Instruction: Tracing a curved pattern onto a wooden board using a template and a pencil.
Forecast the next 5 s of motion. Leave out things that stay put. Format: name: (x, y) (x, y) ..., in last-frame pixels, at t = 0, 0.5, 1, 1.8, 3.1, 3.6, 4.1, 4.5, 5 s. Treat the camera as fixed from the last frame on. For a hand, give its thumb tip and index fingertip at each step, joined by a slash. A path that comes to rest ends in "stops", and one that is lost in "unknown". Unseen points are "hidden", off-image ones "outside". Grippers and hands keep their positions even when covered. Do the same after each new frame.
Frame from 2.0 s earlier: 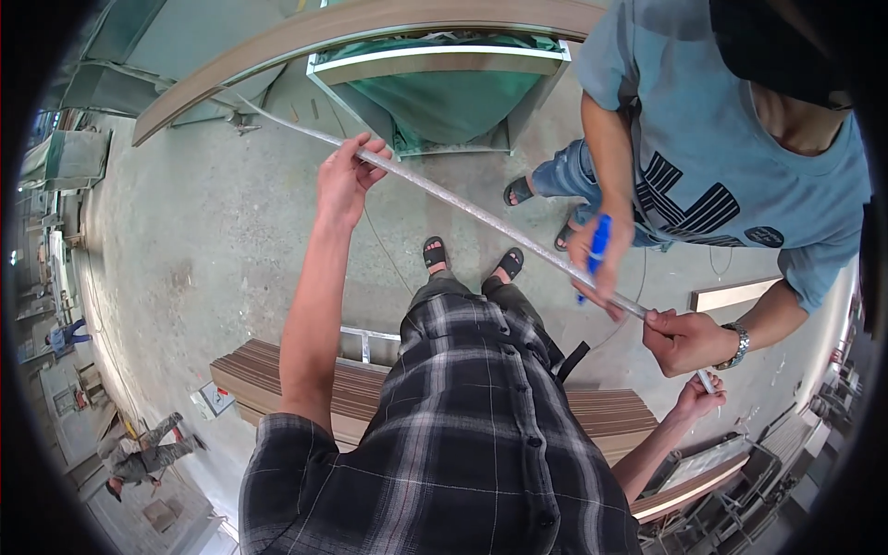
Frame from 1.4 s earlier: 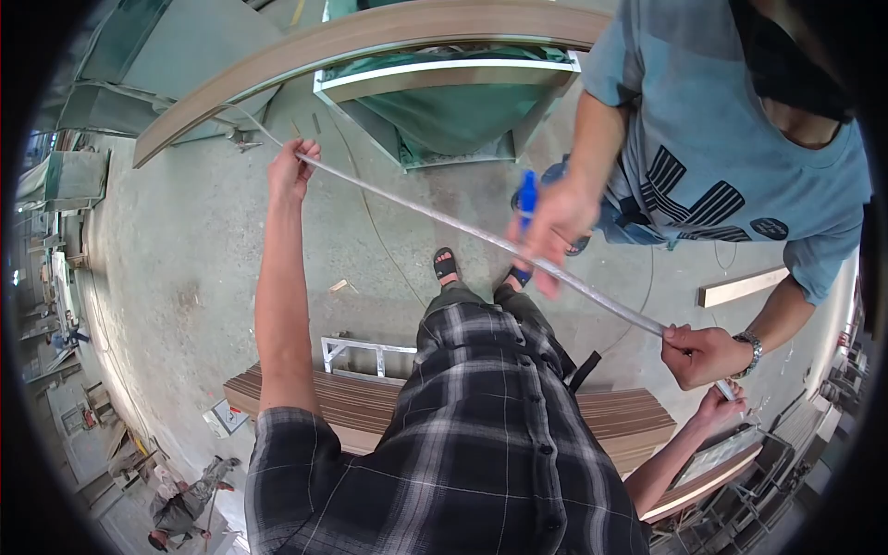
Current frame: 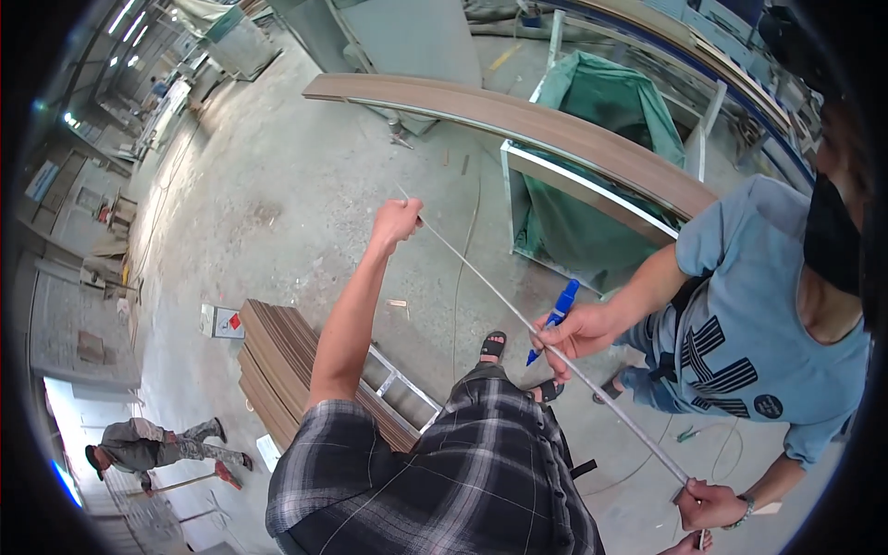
long flexible grey-brown edging strip: (465, 261) (453, 201) (329, 119) (326, 140) outside hidden hidden hidden hidden
left hand: (416, 203)/(417, 223) (401, 146)/(403, 153) (310, 86)/(312, 91) (329, 133)/(333, 138) (662, 548)/outside unknown
right hand: (731, 465)/(717, 460) (633, 352)/(627, 351) (344, 101)/(340, 86) (333, 143)/(338, 141) outside (617, 540)/(614, 538) outside unknown

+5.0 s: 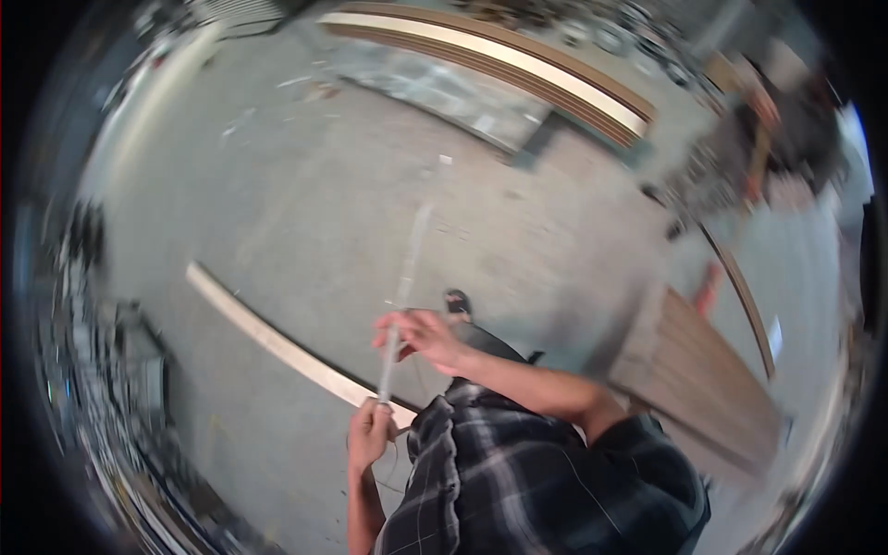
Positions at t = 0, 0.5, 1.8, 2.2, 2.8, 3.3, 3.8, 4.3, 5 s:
long flexible grey-brown edging strip: (386, 388) (219, 172) (226, 96) (237, 104) (212, 94) (169, 106) (134, 153) (104, 201) (112, 288)
small knife with yellowish handle: hidden hidden (274, 30) hidden hidden hidden (118, 142) (80, 210) hidden
left hand: (380, 407)/(385, 418) (218, 170)/(225, 178) (200, 96)/(199, 102) (215, 92)/(213, 97) (207, 80)/(207, 84) (172, 98)/(170, 102) (141, 152)/(140, 154) (111, 199)/(113, 201) (122, 284)/(121, 287)
right hand: (393, 325)/(372, 329) (218, 142)/(219, 149) (271, 40)/(273, 40) (292, 53)/(296, 49) (250, 50)/(250, 51) (167, 78)/(162, 82) (122, 143)/(122, 146) (86, 211)/(87, 212) (52, 296)/(53, 299)

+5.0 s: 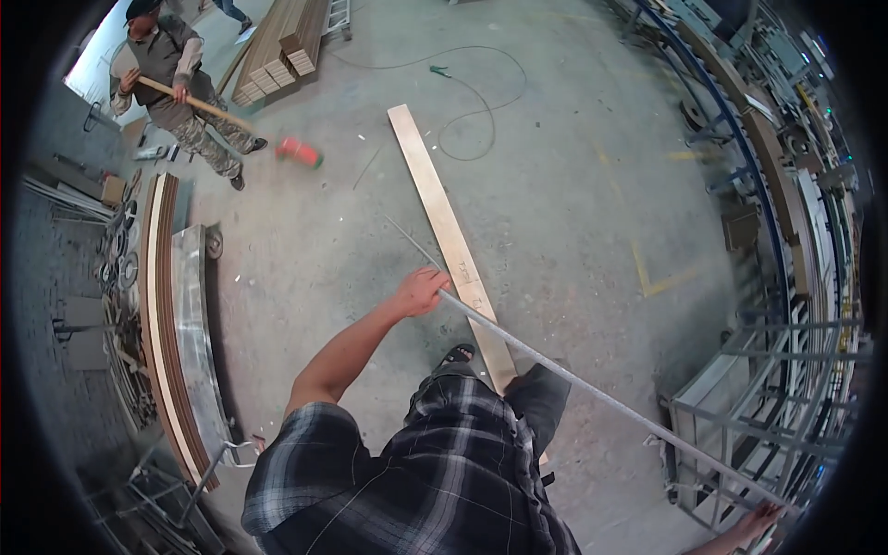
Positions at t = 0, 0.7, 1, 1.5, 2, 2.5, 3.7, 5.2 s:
long flexible grey-brown edging strip: (502, 333) (607, 255) (633, 195) (614, 64) outside (643, 14) (633, 46) (557, 4)
left hand: (438, 296)/(444, 289) (545, 279)/(538, 286) (616, 239)/(598, 254) (618, 70)/(622, 80) (638, 15)/(637, 22) (647, 17)/(649, 26) (611, 58)/(607, 72) (600, 107)/(598, 121)
right hand: (786, 504)/(789, 495) (795, 144)/(790, 142) (740, 47)/(734, 42) (650, 3)/(652, 9) (627, 10)/(624, 5) (635, 1)/(637, 2) (716, 4)/(720, 7) outside

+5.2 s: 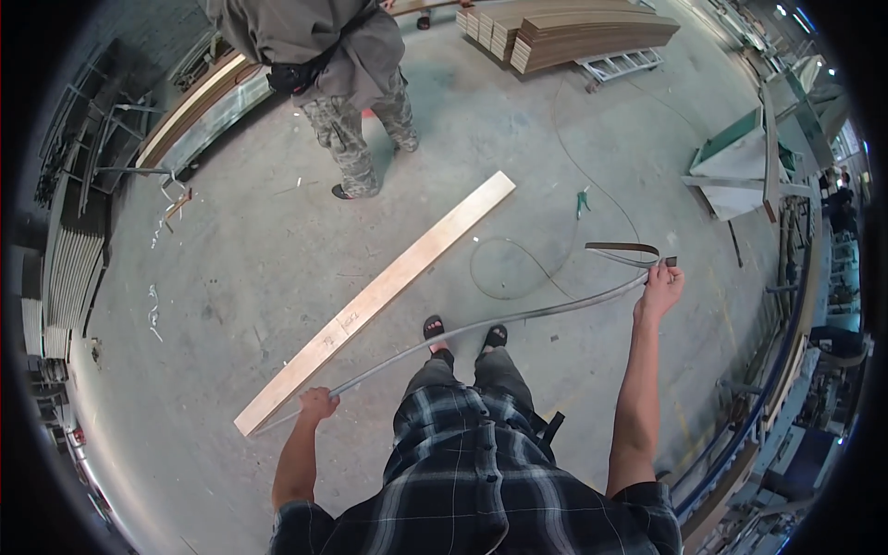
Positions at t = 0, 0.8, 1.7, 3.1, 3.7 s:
long flexible grey-brown edging strip: (479, 326) (536, 313) (388, 375) (302, 250) (315, 248)
left hand: (339, 398)/(330, 396) (358, 478)/(347, 473) (320, 461)/(316, 457) (227, 365)/(224, 363) (237, 351)/(234, 349)
right hand: (662, 259)/(667, 266) (645, 201)/(650, 201) (601, 159)/(602, 152) (466, 146)/(468, 147) (468, 157)/(470, 151)

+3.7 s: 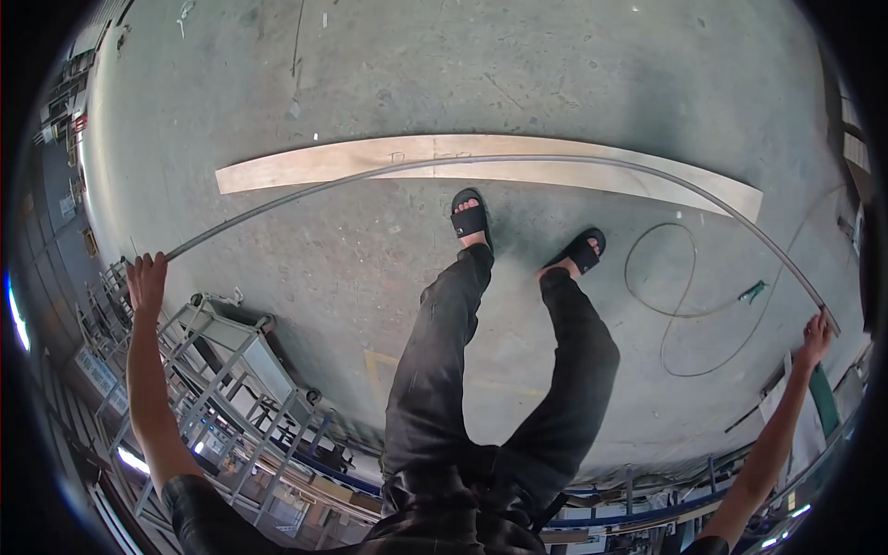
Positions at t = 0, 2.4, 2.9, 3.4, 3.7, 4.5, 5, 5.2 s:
long flexible grey-brown edging strip: (499, 158) (472, 185) (445, 200) (465, 153) (555, 153) (553, 155) (595, 158) (620, 167)
left hand: (159, 265)/(154, 261) (375, 175)/(371, 167) (330, 199)/(328, 189) (353, 170)/(348, 155) (432, 149)/(434, 135) (473, 155)/(474, 148) (583, 160)/(584, 155) (539, 162)/(547, 151)

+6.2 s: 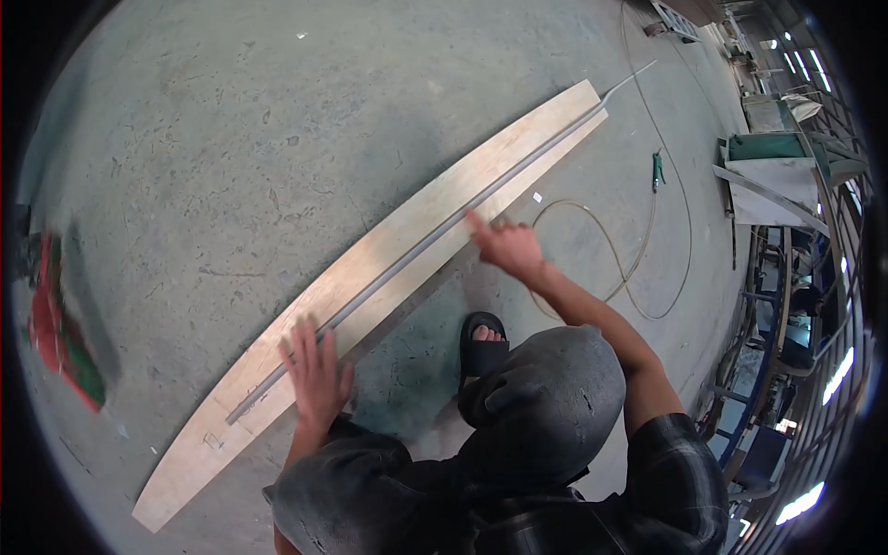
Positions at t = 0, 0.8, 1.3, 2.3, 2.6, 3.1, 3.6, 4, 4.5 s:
long flexible grey-brown edging strip: (506, 176) (408, 231) (422, 216) (439, 212) (438, 218) (444, 216) (450, 214) (460, 200) (458, 201)
small knife with yellowish handle: (425, 254) (364, 301) (375, 304) (373, 301) (378, 297) (372, 304) (376, 297) (430, 246) (406, 269)
left hand: (346, 369)/(327, 330) (320, 382)/(296, 353) (318, 366)/(297, 337) (357, 350)/(341, 314) (357, 351)/(342, 315) unknown
right hand: (482, 250)/(471, 206) (376, 332)/(354, 329) (379, 315)/(380, 293) (372, 306)/(380, 307) (376, 299)/(387, 302) (376, 307)/(385, 311) (387, 290)/(398, 296) (426, 252)/(431, 255) (404, 270)/(408, 270)

